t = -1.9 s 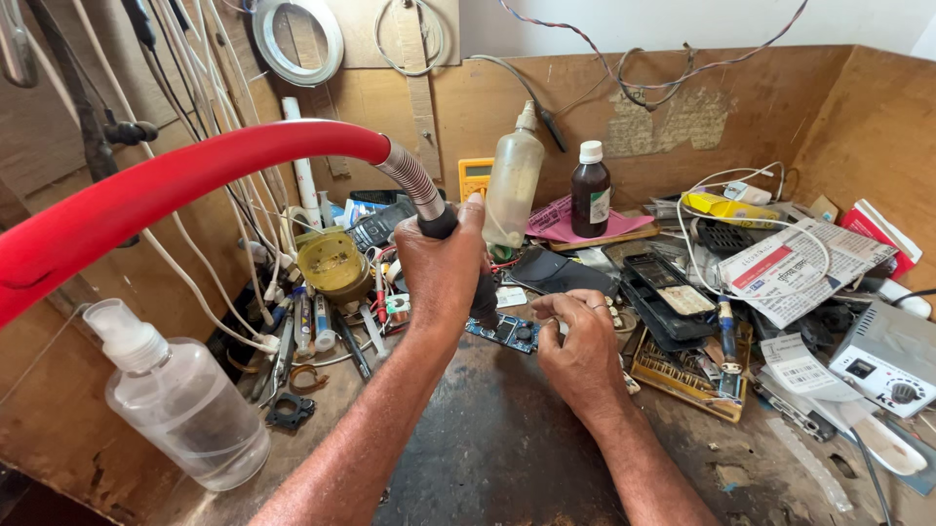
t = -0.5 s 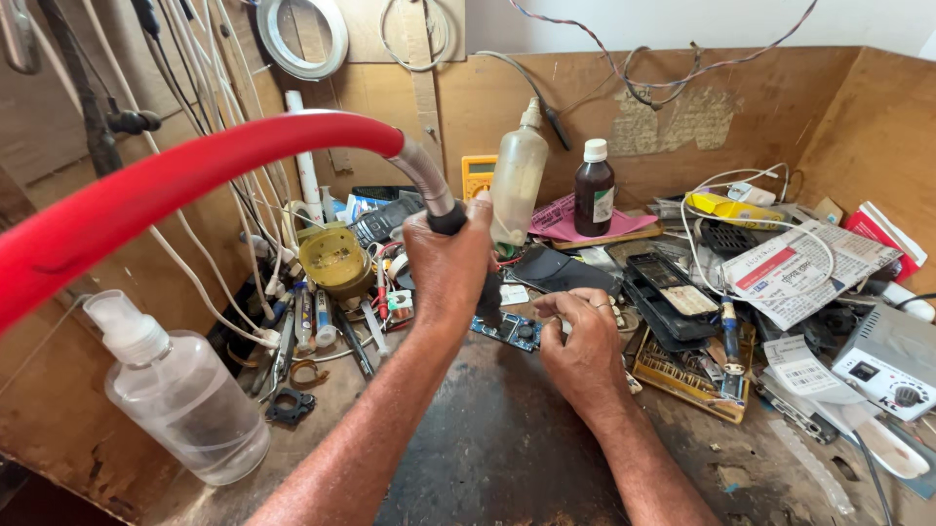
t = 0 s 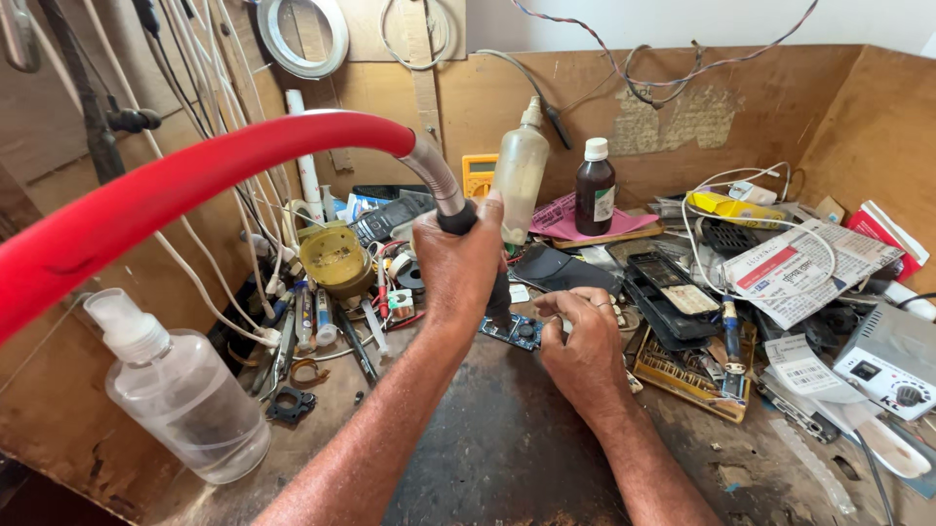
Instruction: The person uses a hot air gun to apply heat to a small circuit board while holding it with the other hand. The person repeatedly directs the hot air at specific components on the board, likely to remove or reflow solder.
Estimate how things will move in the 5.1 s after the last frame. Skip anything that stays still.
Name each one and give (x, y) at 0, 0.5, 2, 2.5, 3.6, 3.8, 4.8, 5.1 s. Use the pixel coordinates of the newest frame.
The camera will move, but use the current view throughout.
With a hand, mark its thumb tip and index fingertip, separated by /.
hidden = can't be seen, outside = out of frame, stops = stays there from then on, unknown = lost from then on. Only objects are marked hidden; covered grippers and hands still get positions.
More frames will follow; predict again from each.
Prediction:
hot air gun with red hose: (456, 219) (454, 219) (437, 209) (435, 206) (425, 214) (448, 214) (445, 215) (436, 213)
left hand: (495, 195)/(503, 231) (495, 197)/(503, 229) (475, 184)/(481, 222) (471, 182)/(480, 217) (464, 193)/(470, 228) (486, 189)/(492, 229) (482, 191)/(488, 235) (475, 190)/(482, 234)

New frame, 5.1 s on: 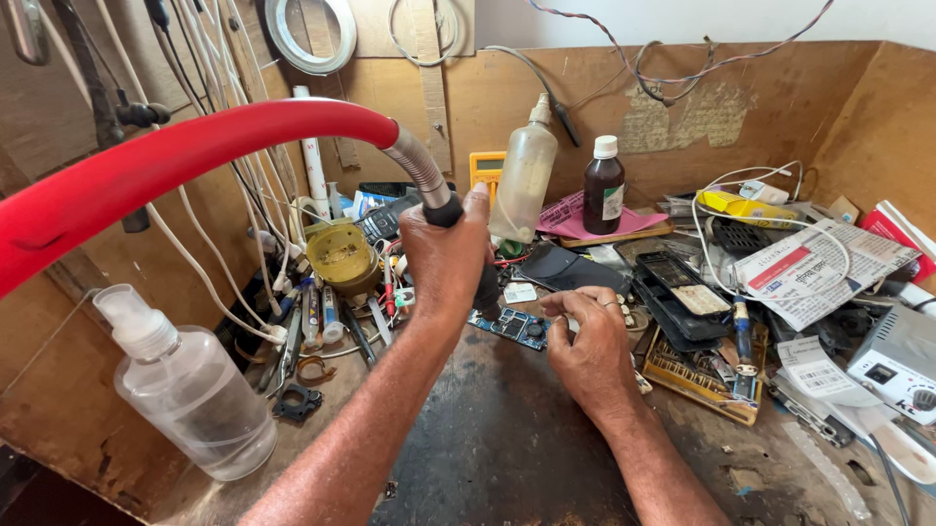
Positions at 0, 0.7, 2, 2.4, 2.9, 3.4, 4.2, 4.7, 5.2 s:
hot air gun with red hose: (443, 210) (448, 209) (454, 214) (448, 215) (454, 213) (449, 215) (499, 225) (502, 233) (554, 227)
left hand: (483, 188)/(489, 232) (485, 186)/(491, 230) (491, 190)/(499, 232) (487, 190)/(496, 230) (493, 189)/(497, 231) (489, 189)/(495, 228) (540, 198)/(528, 217) (541, 201)/(525, 232) (535, 294)/(490, 221)
right hand: (562, 319)/(546, 305) (561, 320)/(548, 306) (562, 320)/(547, 305) (562, 320)/(547, 304) (562, 319)/(547, 306) (563, 320)/(548, 304) (527, 298)/(537, 238) (511, 278)/(515, 234) (535, 246)/(558, 232)

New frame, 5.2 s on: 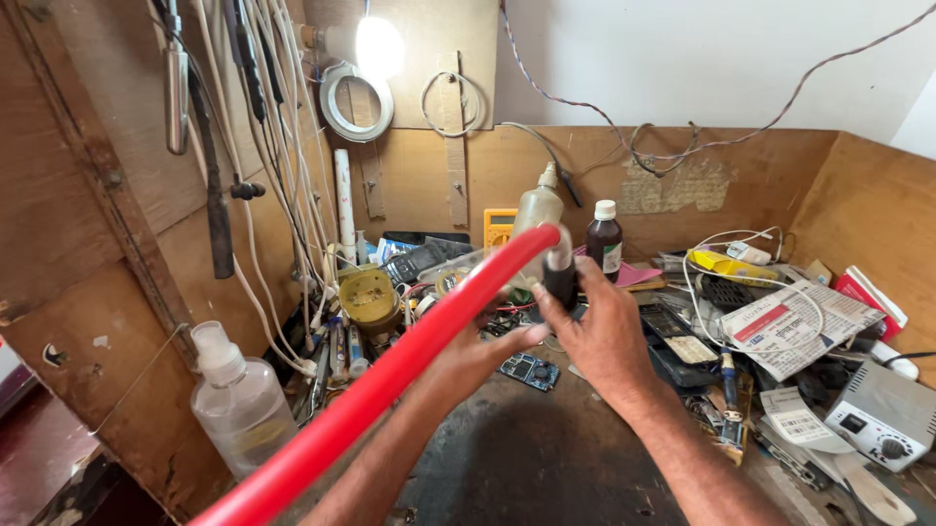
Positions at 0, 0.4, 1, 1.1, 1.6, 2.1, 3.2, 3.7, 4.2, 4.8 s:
hot air gun with red hose: (559, 278) (587, 241) (581, 236) (575, 234) (543, 255) (479, 260) (469, 271) (460, 262) stops
left hand: (540, 339)/(500, 270) (507, 377)/(510, 327) (506, 380)/(484, 327) (505, 382)/(486, 331) (524, 289)/(477, 250) (511, 243)/(506, 254) (504, 252)/(507, 285) (493, 242)/(493, 276) stops
right hand: (541, 294)/(562, 282) (563, 264)/(573, 260) (553, 247)/(558, 250) (549, 249)/(553, 252) (527, 276)/(534, 261) (553, 309)/(569, 278) (530, 378)/(545, 335) (527, 375)/(547, 333) (573, 341)/(576, 325) (563, 343)/(574, 331)

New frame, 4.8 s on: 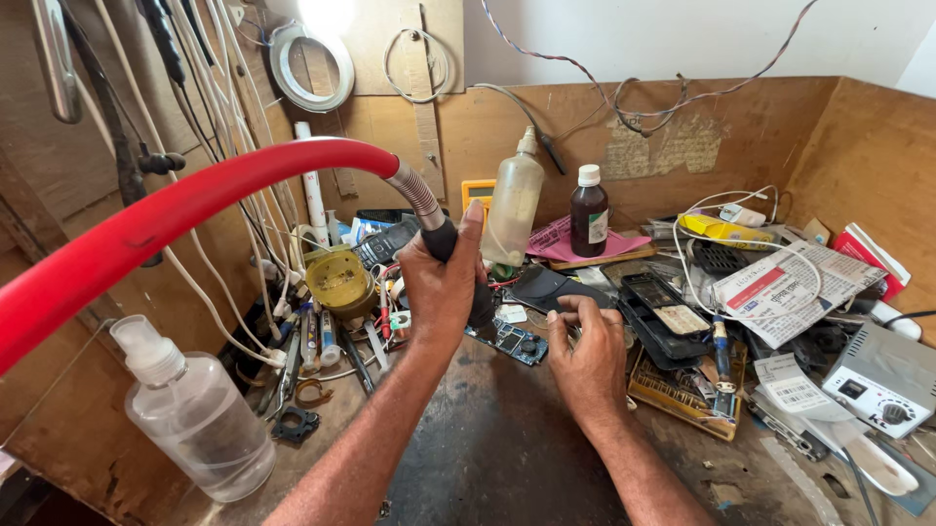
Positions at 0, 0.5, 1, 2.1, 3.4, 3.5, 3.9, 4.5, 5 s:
hot air gun with red hose: (440, 240) (444, 240) (458, 238) (457, 233) (454, 232) (465, 239) (474, 237) stops
left hand: (477, 212)/(479, 254) (481, 215)/(482, 251) (491, 214)/(490, 247) (490, 212)/(491, 241) (491, 209)/(492, 244) (502, 217)/(496, 247) (510, 216)/(502, 251) (511, 213)/(505, 249) (512, 216)/(505, 258)

